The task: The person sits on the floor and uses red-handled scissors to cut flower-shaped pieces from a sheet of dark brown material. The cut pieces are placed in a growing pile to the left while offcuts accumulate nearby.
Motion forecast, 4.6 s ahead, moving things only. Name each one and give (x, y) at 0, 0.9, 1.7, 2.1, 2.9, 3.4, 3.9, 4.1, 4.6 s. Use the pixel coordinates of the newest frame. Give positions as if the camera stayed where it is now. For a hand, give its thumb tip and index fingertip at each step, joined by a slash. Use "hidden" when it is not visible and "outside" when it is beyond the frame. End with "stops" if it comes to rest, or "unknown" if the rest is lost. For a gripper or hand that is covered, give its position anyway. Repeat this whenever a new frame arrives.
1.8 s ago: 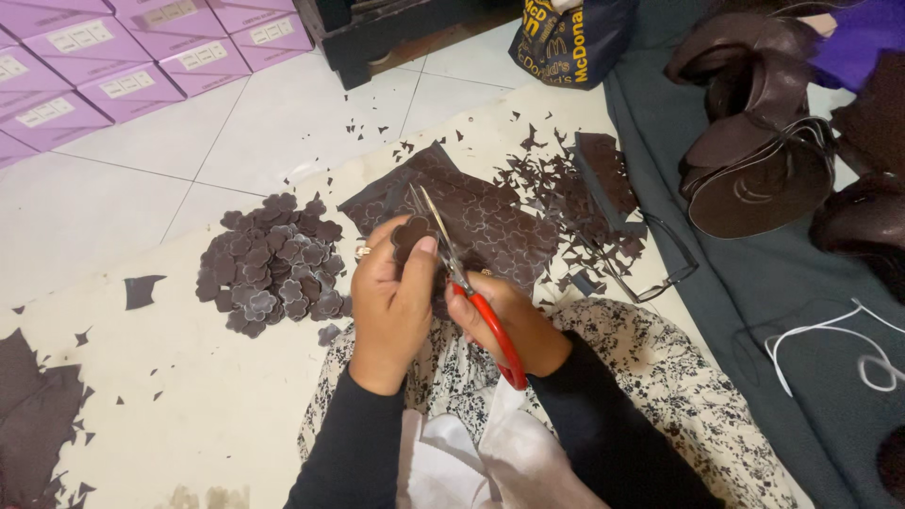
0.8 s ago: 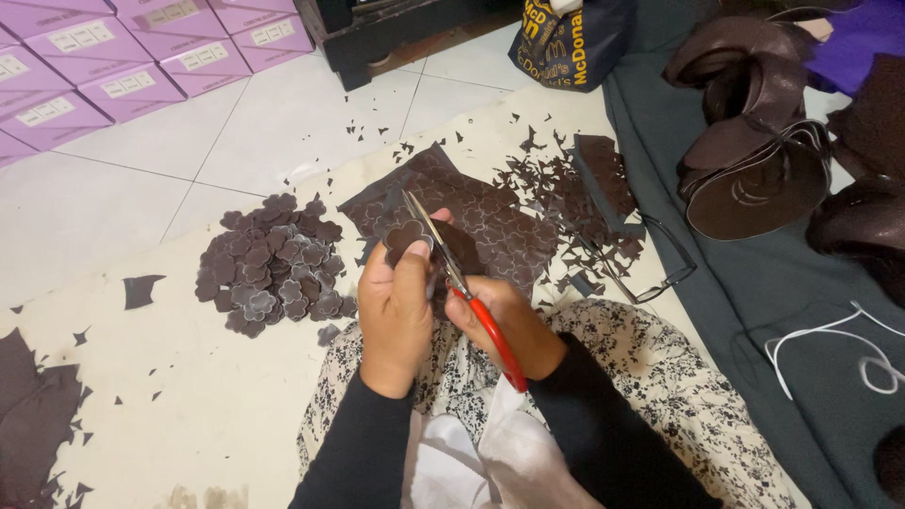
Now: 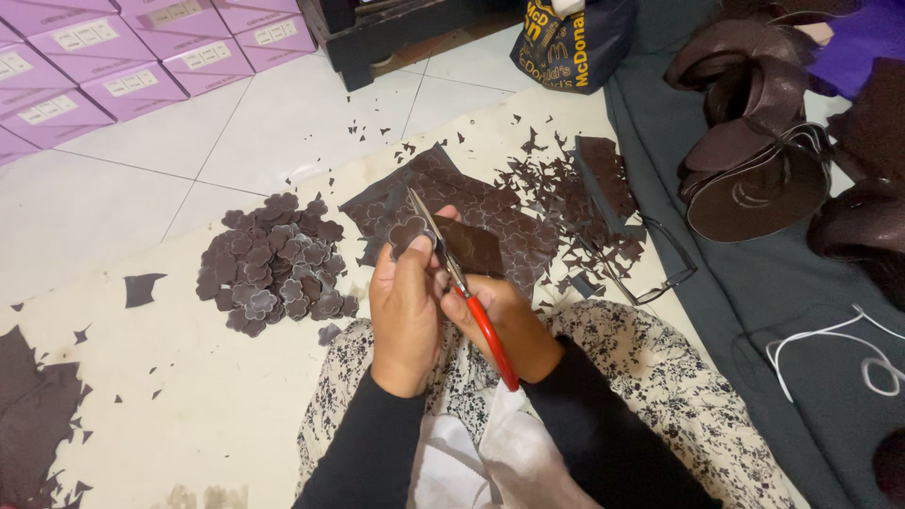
red-handled scissors: (465, 293) (464, 289) (529, 264) (557, 243) (563, 255) (511, 299) (525, 252) stops
brown flower-shaped cutout: (409, 235) (388, 239) (295, 248) hidden hidden hidden hidden hidden hidden
brown strip with flower outlines: (472, 247) hidden (419, 277) (436, 262) (435, 231) (440, 241) (497, 267) (489, 259) (479, 285)
left hand: (421, 238)/(445, 215) (391, 243)/(412, 231) (317, 228)/(286, 253) (474, 291)/(461, 268) (446, 281)/(431, 267) (453, 285)/(442, 270) (484, 283)/(482, 260) (473, 263)/(476, 250) (464, 241)/(496, 291)
right hand: (443, 298)/(443, 310) (451, 295)/(470, 330) (526, 260)/(521, 306) (558, 237)/(543, 272) (540, 256)/(542, 280) (512, 298)/(521, 289) (501, 275)/(515, 269) (493, 270)/(510, 264) (490, 266)/(504, 260)

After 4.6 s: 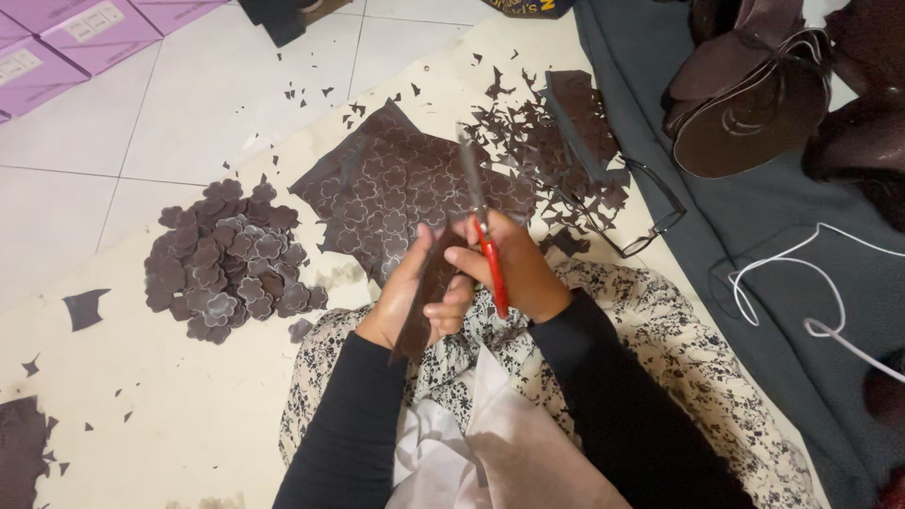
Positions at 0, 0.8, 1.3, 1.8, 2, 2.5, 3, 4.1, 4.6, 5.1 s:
red-handled scissors: (484, 233) (465, 254) (446, 280) (455, 274) (455, 275) (450, 278) (450, 276) (450, 297) (448, 291) (449, 298)
brown strip with flower outlines: (428, 293) (368, 229) (359, 247) (371, 253) (382, 270) (383, 289) (386, 289) (328, 320) (335, 319) (329, 324)
left hand: (420, 223)/(462, 275) (378, 230)/(377, 218) (376, 244)/(372, 212) (386, 237)/(380, 220) (392, 240)/(390, 232) (386, 242)/(393, 237) (386, 239)/(392, 241) (360, 263)/(375, 270) (358, 267)/(317, 194) (365, 264)/(378, 267)
right hand: (450, 250)/(466, 240) (438, 273)/(454, 275) (419, 304)/(436, 303) (428, 290)/(436, 292) (427, 289)/(433, 291) (423, 291)/(428, 296) (427, 285)/(440, 305) (424, 315)/(461, 320) (427, 313)/(449, 322) (425, 319)/(446, 322)

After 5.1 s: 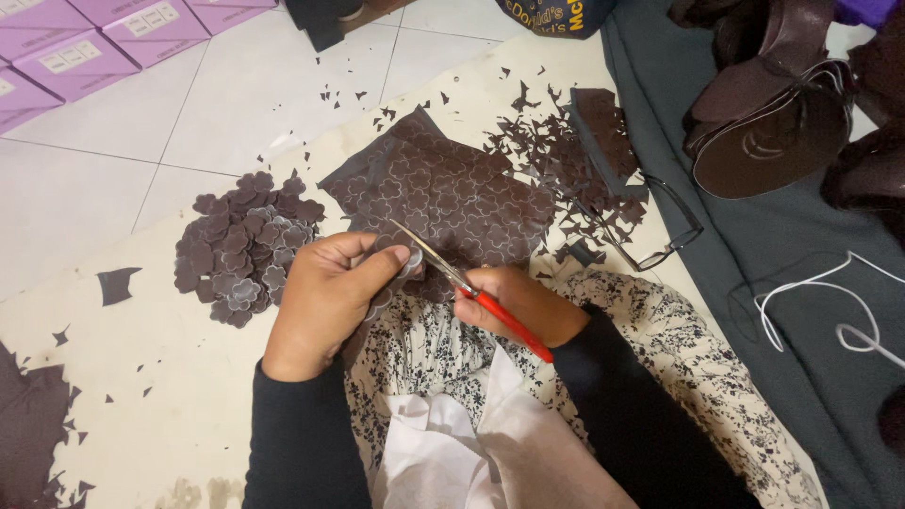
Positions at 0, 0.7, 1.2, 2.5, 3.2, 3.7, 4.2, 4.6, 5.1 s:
red-handled scissors: (474, 293) (473, 298) (477, 292) (473, 271) (465, 280) (469, 266) (468, 266) (464, 274) (465, 273)
brown strip with flower outlines: (382, 291) (371, 301) (390, 294) (381, 256) (365, 249) (375, 247) (370, 247) (347, 240) (357, 237)
left hand: (401, 252)/(411, 257) (394, 264)/(402, 267) (411, 257)/(418, 266) (399, 224)/(368, 234) (404, 226)/(404, 222) (415, 224)/(429, 239) (408, 222)/(420, 228) (402, 221)/(402, 217) (415, 227)/(412, 221)
right hand: (451, 310)/(469, 316) (452, 320)/(471, 323) (454, 308)/(469, 315) (448, 283)/(485, 304) (442, 283)/(434, 285) (451, 268)/(444, 286) (448, 269)/(458, 296) (444, 280)/(466, 304) (446, 286)/(461, 298)

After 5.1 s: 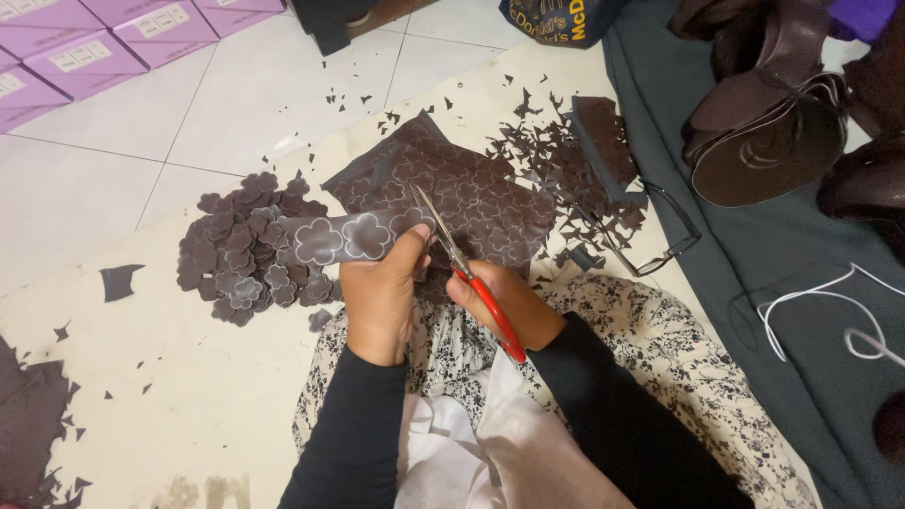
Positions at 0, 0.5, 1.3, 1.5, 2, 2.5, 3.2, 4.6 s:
brown strip with flower outlines: (363, 236) (357, 218) (362, 201) (359, 197) (375, 199) (388, 217) (377, 199) (406, 187)
left hand: (421, 228)/(418, 222) (407, 226)/(401, 218) (406, 227)/(395, 210) (401, 229)/(392, 210) (420, 236)/(409, 214) (435, 229)/(432, 227) (414, 223)/(411, 222) (409, 239)/(384, 174)

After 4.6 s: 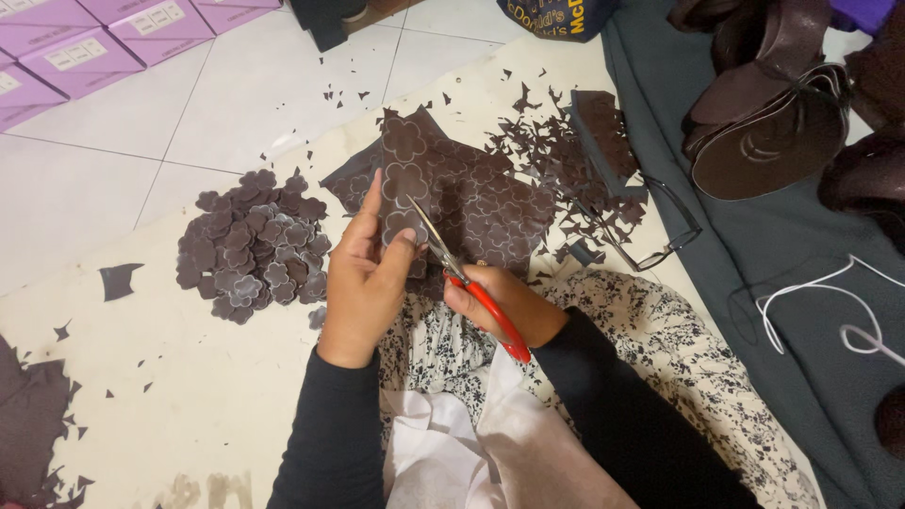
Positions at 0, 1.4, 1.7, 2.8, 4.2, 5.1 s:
brown strip with flower outlines: (404, 182) (407, 185) (405, 184) (398, 199) (436, 188) (443, 207)
left hand: (408, 234)/(382, 170) (408, 234)/(405, 233) (404, 234)/(400, 236) (412, 235)/(419, 239) (418, 229)/(429, 224) (407, 236)/(419, 241)

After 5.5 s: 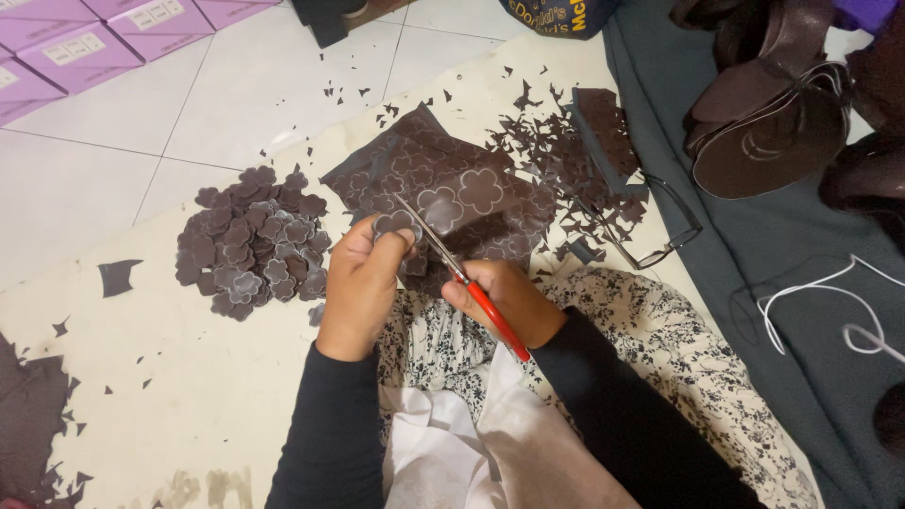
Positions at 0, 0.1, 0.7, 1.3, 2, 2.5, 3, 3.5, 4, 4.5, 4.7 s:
brown strip with flower outlines: (441, 208) (444, 206) (449, 216) (453, 210) (449, 188) (456, 197) (470, 222) (472, 222) (469, 215) stops

